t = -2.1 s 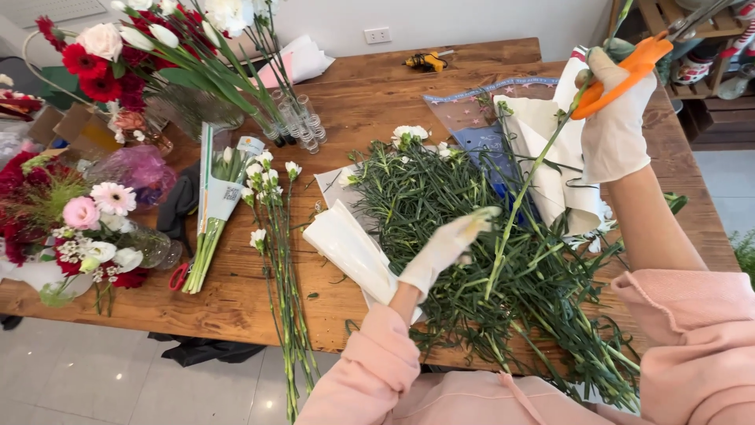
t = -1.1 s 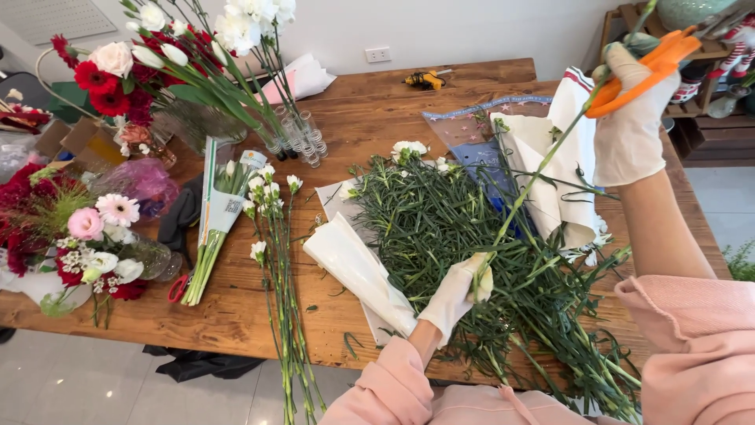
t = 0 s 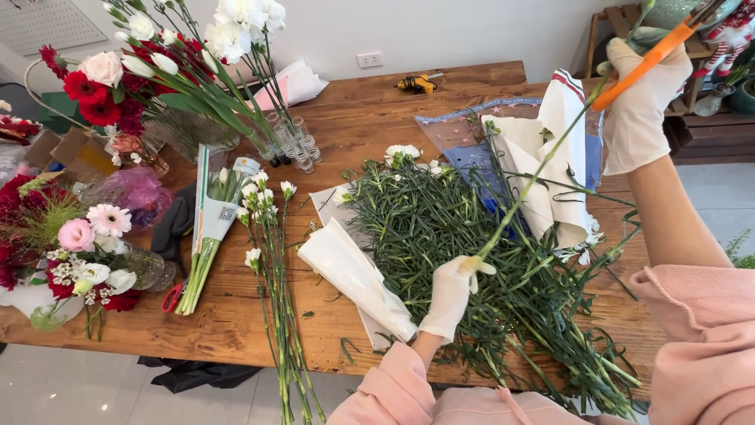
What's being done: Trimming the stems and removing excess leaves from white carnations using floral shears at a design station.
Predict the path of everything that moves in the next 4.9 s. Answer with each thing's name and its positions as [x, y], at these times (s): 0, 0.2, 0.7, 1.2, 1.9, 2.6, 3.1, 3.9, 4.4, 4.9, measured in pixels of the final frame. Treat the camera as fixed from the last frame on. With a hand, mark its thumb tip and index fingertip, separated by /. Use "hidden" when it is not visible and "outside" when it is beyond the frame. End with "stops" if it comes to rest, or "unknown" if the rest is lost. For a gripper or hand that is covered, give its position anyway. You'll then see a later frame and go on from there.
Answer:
orange-handled floral shears: [670, 42] [675, 42] [538, 121] [543, 327] [542, 314] [462, 231] [458, 223] [508, 204] [509, 183] [540, 147]
white carnation stem: [597, 94] [598, 95] [510, 195] [418, 199] [411, 214] [297, 244] [276, 294] hidden hidden hidden
white carnation stem: hidden hidden hidden hidden hidden hidden hidden [478, 189] [474, 192] [492, 134]
left hand: [475, 257]/[491, 271] [451, 266]/[468, 283] [525, 221]/[518, 199] [442, 212]/[456, 215] [439, 220]/[442, 228] [340, 270]/[341, 267] [285, 346]/[281, 344] [488, 178]/[468, 175] [457, 171]/[441, 149] [496, 201]/[482, 184]
right hand: [611, 43]/[635, 47] [627, 30]/[654, 25] [497, 124]/[507, 118] [534, 272]/[510, 301] [521, 299]/[527, 326] [450, 239]/[462, 231] [457, 235]/[468, 233] [497, 206]/[504, 199] [467, 201]/[484, 190] [484, 166]/[499, 159]

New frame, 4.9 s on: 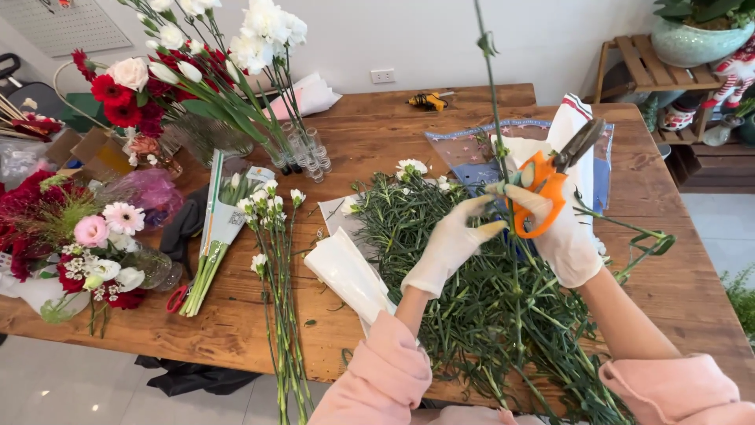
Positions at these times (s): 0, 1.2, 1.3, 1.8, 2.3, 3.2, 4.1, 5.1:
orange-handled floral shears: [550, 175] [604, 145] [626, 136] [639, 133] [661, 128] [640, 137] [524, 268] [485, 240]
white carnation stem: [503, 159] [548, 156] [565, 153] [576, 148] [595, 138] [588, 163] [454, 240] [406, 260]
left hand: [504, 225]/[491, 207] [495, 246]/[500, 244] [466, 247]/[479, 241] [470, 249]/[474, 251] [464, 264]/[468, 264] [451, 258]/[442, 230] [411, 196]/[417, 198] [393, 231]/[409, 239]
right hand: [494, 190]/[509, 184] [548, 144]/[575, 152] [566, 133]/[595, 141] [584, 124]/[611, 132] [606, 112]/[635, 123] [585, 151]/[601, 140] [496, 293]/[508, 277] [465, 237]/[466, 241]

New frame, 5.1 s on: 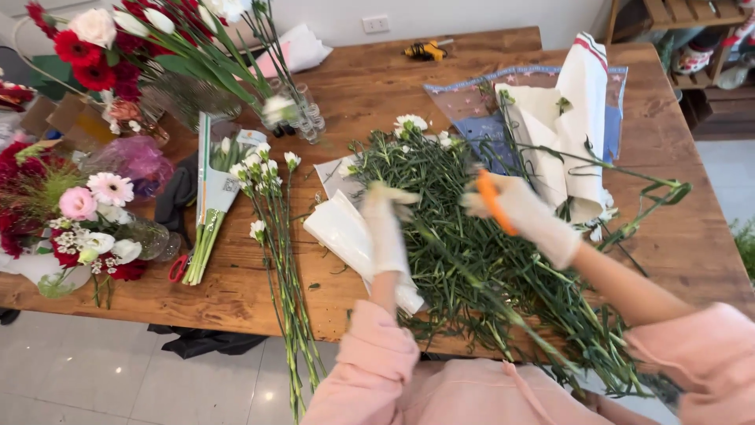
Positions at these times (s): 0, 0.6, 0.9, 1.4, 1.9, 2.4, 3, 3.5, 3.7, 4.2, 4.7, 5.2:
orange-handled floral shears: [490, 194] [503, 314] [492, 304] [483, 208] [501, 187] [530, 197] [515, 196] [518, 202] [513, 199] [518, 186] [523, 167] [525, 160]
white carnation stem: [407, 218] [351, 234] [351, 239] [241, 224] [275, 256] hidden hidden hidden hidden hidden hidden hidden
white carnation stem: hidden hidden hidden [492, 231] [507, 213] [493, 178] [480, 170] [476, 182] [483, 188] [480, 182] [492, 172] [494, 165]
left hand: [393, 189]/[410, 196] [282, 220]/[303, 220] [291, 223]/[310, 225] [255, 231]/[261, 240] [313, 214]/[311, 217] [451, 108]/[448, 112] [433, 108]/[430, 122] [430, 141]/[435, 162] [440, 153]/[441, 161] [418, 107]/[423, 134] [482, 163]/[489, 172] [502, 157]/[491, 173]
right hand: [469, 192]/[470, 196] [491, 297]/[481, 326] [479, 287]/[479, 321] [474, 216]/[487, 214] [492, 192]/[505, 188] [500, 210]/[517, 198] [486, 204]/[500, 195] [489, 211]/[500, 205] [484, 209]/[496, 200] [484, 202]/[496, 189] [488, 176]/[505, 166] [495, 169]/[511, 156]

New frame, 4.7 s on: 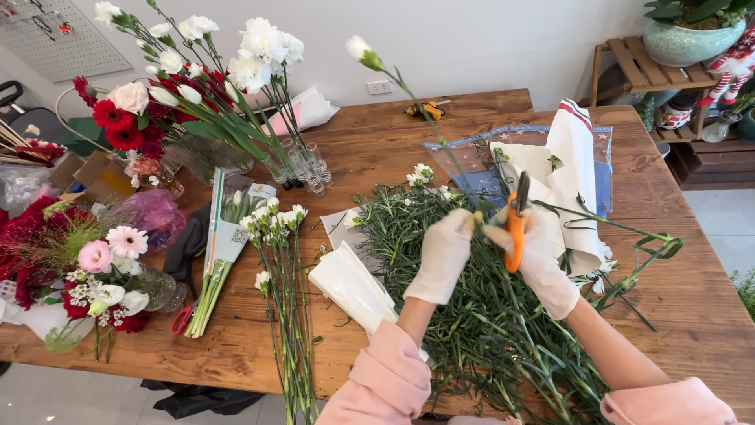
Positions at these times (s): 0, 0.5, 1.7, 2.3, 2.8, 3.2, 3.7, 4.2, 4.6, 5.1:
orange-handled floral shears: [516, 222] [518, 215] [551, 186] [545, 189] [568, 171] [564, 163] [531, 209] [572, 164] [582, 164] [627, 139]
white carnation stem: [486, 227] [488, 220] [510, 189] [499, 180] [523, 169] [524, 173] [500, 190] [539, 163] [551, 157] [587, 140]
left hand: [476, 219]/[483, 227] [495, 214]/[485, 228] [507, 234]/[502, 241] [502, 221]/[518, 226] [522, 241]/[525, 249] [542, 277]/[531, 268] [484, 250]/[497, 258] [494, 275]/[465, 224] [485, 258]/[481, 259] [434, 281]/[428, 266]
right hand: [484, 230]/[499, 220] [490, 223]/[504, 212] [500, 192]/[517, 185] [489, 205]/[501, 186] [512, 188]/[531, 170] [512, 171]/[530, 159] [497, 216]/[507, 197] [532, 165]/[545, 162] [538, 160]/[551, 157] [586, 130]/[600, 124]

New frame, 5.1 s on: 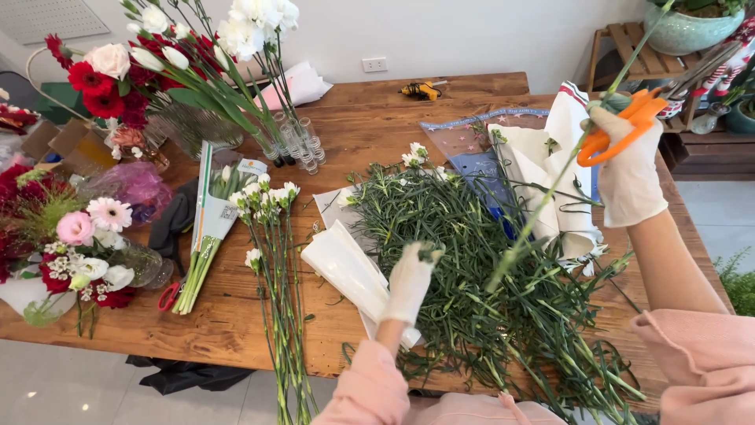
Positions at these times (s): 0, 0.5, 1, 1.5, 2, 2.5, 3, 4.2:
orange-handled floral shears: [637, 116] [584, 134] [664, 108] [533, 173] [521, 326] [505, 326] [479, 225] [543, 217]
white carnation stem: [596, 116] [543, 146] [611, 121] [497, 211] [395, 194] [369, 206] [280, 303] hidden
white carnation stem: hidden hidden hidden hidden hidden hidden [498, 250] [492, 206]
left hand: [434, 255]/[427, 241] [504, 208]/[521, 238] [462, 270]/[455, 259] [521, 226]/[518, 233] [452, 214]/[461, 219] [426, 234]/[430, 241] [290, 337]/[281, 339] [459, 150]/[461, 165]
right hand: [596, 105]/[611, 99] [543, 124]/[551, 122] [617, 97]/[619, 96] [492, 181]/[502, 165] [525, 302]/[497, 338] [491, 300]/[493, 334] [481, 228]/[487, 222] [511, 238]/[522, 222]

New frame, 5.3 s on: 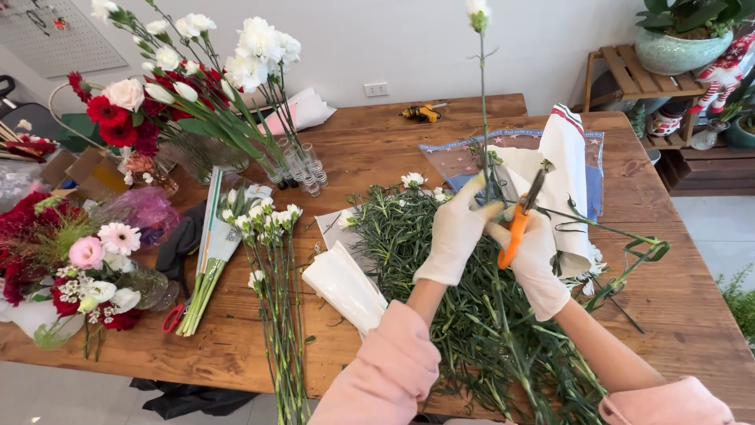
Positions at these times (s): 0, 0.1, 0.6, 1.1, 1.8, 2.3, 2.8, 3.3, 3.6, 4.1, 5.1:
orange-handled floral shears: [520, 216] [528, 213] [563, 185] [573, 182] [629, 146] [628, 152] [624, 163] [599, 168] [645, 158] [638, 163] [598, 178]
white carnation stem: [491, 218] [496, 207] [522, 182] [534, 176] [574, 153] [575, 151] [581, 171] [572, 170] [599, 172] [603, 179] [574, 189]
left hand: [503, 206]/[487, 180] [496, 202]/[494, 198] [515, 250]/[513, 259] [482, 257]/[479, 254] [488, 263]/[499, 265] [515, 251]/[506, 231] [469, 253]/[481, 252] [503, 259]/[500, 241] [467, 267]/[461, 252] [492, 261]/[482, 252] [504, 285]/[493, 286]
right hand: [484, 223]/[503, 216] [488, 216]/[508, 212] [515, 187]/[532, 185] [529, 177]/[552, 180] [578, 138]/[600, 140] [577, 143]/[596, 151] [575, 155]/[589, 154] [568, 157]/[579, 158] [609, 149]/[624, 158] [603, 159]/[620, 169] [581, 180]/[592, 181]

